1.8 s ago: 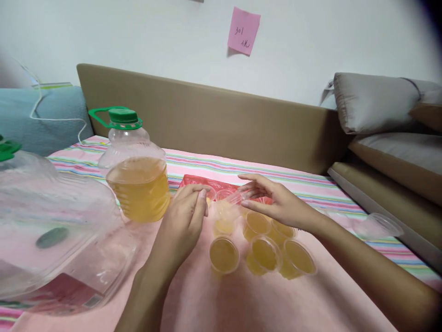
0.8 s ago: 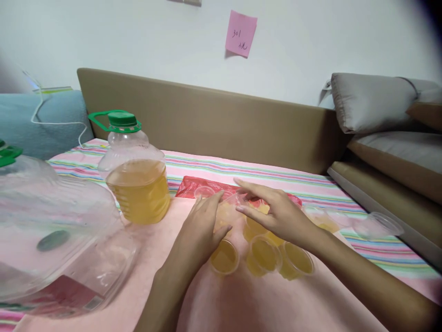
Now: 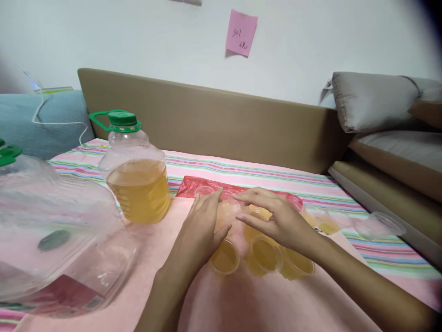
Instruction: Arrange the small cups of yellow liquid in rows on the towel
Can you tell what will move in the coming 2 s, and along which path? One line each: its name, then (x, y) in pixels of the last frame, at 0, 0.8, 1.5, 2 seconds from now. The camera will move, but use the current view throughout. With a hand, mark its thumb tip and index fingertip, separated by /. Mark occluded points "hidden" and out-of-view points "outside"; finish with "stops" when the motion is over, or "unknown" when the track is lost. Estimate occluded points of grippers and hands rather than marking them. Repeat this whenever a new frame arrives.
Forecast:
right hand: (239, 214)/(230, 191) (239, 216)/(234, 199) (241, 212)/(236, 180) (243, 214)/(240, 176)

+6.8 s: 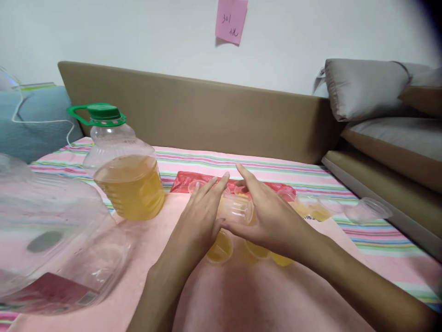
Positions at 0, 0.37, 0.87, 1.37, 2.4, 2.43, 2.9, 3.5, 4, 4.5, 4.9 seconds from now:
small clear plastic cup: (236, 208) (230, 209) (266, 185) (400, 192) (375, 206) (375, 206) (374, 206) (381, 212) stops
small clear plastic cup: (322, 210) (322, 210) (322, 210) (322, 210) (322, 210) (322, 210) (322, 210) (322, 210) (322, 210) (322, 208) (341, 204)
left hand: (218, 214)/(230, 176) (213, 216)/(235, 175) (229, 213)/(224, 170) (215, 198)/(213, 204) (195, 197)/(203, 190) (195, 197)/(203, 189) (200, 197)/(200, 181) (196, 195)/(194, 193) (184, 195)/(186, 211) stops
right hand: (228, 219)/(236, 167) (224, 214)/(224, 162) (250, 191)/(264, 146) (387, 183)/outside (360, 202)/(407, 199) (360, 202)/(407, 200) (369, 204)/(400, 206) (369, 206)/(403, 203) (334, 206)/(349, 193) (326, 206)/(329, 198) (344, 199)/(350, 191)

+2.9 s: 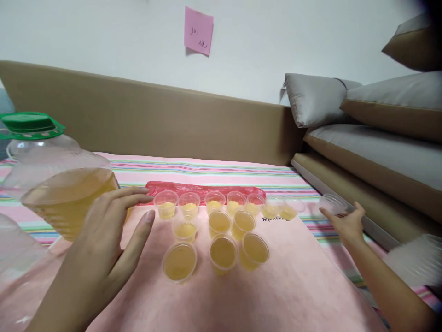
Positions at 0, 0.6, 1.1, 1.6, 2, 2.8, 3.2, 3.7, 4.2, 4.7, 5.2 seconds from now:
small clear plastic cup: (288, 210) (288, 210) (288, 210) (289, 210) (302, 206) (240, 194) (206, 205) (204, 209) (205, 212) (205, 214) (200, 216)
left hand: (149, 217)/(151, 199) (141, 216)/(143, 213) (132, 217)/(137, 233) (130, 216)/(136, 233) (131, 217)/(136, 234) (119, 219)/(128, 236) (126, 219)/(134, 236) (131, 220)/(139, 235) (133, 221)/(139, 234) (136, 221)/(141, 231) (138, 222)/(143, 229)
right hand: (327, 202)/(350, 202) (324, 205)/(350, 200) (297, 208)/(309, 195) (290, 209)/(295, 200) (302, 201)/(309, 192) (236, 196)/(238, 173) (200, 217)/(202, 185) (197, 224)/(194, 188) (195, 229)/(190, 193) (198, 227)/(187, 196) (200, 227)/(183, 205)

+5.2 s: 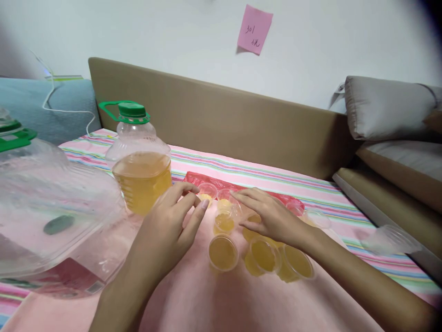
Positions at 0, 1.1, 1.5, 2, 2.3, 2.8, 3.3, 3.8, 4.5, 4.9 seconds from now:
small clear plastic cup: (242, 210) (233, 212) (235, 206) stops
left hand: (203, 203)/(202, 210) (234, 223)/(222, 189) (228, 224)/(217, 190) (225, 219)/(220, 191) (225, 219)/(221, 192) (223, 220)/(221, 191) (221, 217)/(220, 190) stops
right hand: (241, 221)/(229, 196) (237, 209)/(220, 208) (251, 209)/(243, 184) (249, 204)/(251, 167) (249, 202)/(243, 175) (248, 203)/(240, 181) (247, 203)/(260, 160) (246, 203)/(245, 169) (247, 204)/(240, 184) (246, 203)/(239, 185)

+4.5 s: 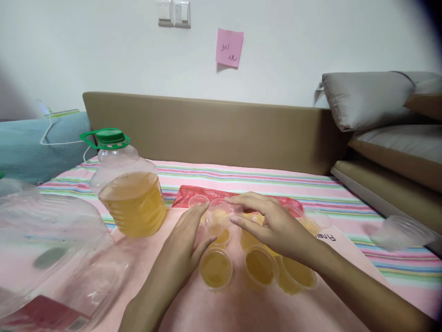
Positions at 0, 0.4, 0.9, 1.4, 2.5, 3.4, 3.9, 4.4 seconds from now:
right hand: (232, 215)/(224, 194) (232, 213)/(223, 196) (232, 214)/(225, 186) (235, 208)/(227, 184) (233, 218)/(219, 210) (232, 217)/(225, 182) (234, 220)/(220, 200) (232, 221)/(223, 191)

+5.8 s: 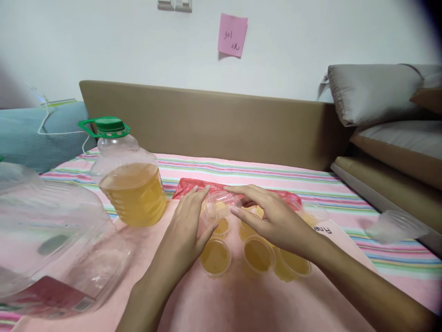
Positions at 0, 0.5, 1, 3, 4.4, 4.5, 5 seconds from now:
small clear plastic cup: (220, 207) (224, 213) (235, 198) (410, 221) (410, 221) (410, 221) hidden
small clear plastic cup of yellow liquid: (309, 217) (309, 217) (309, 217) (309, 217) (318, 210) (331, 204) (303, 183)
left hand: (215, 220)/(211, 189) (215, 220)/(223, 188) (227, 230)/(212, 182) (212, 213)/(206, 182) (199, 206)/(195, 182) (199, 206)/(195, 181) (192, 205)/(188, 181)
right hand: (233, 207)/(224, 190) (214, 221)/(216, 168) (219, 210)/(223, 163) (399, 208)/(439, 211) (322, 208)/(324, 197) (328, 202)/(330, 190) (299, 184)/(299, 164)

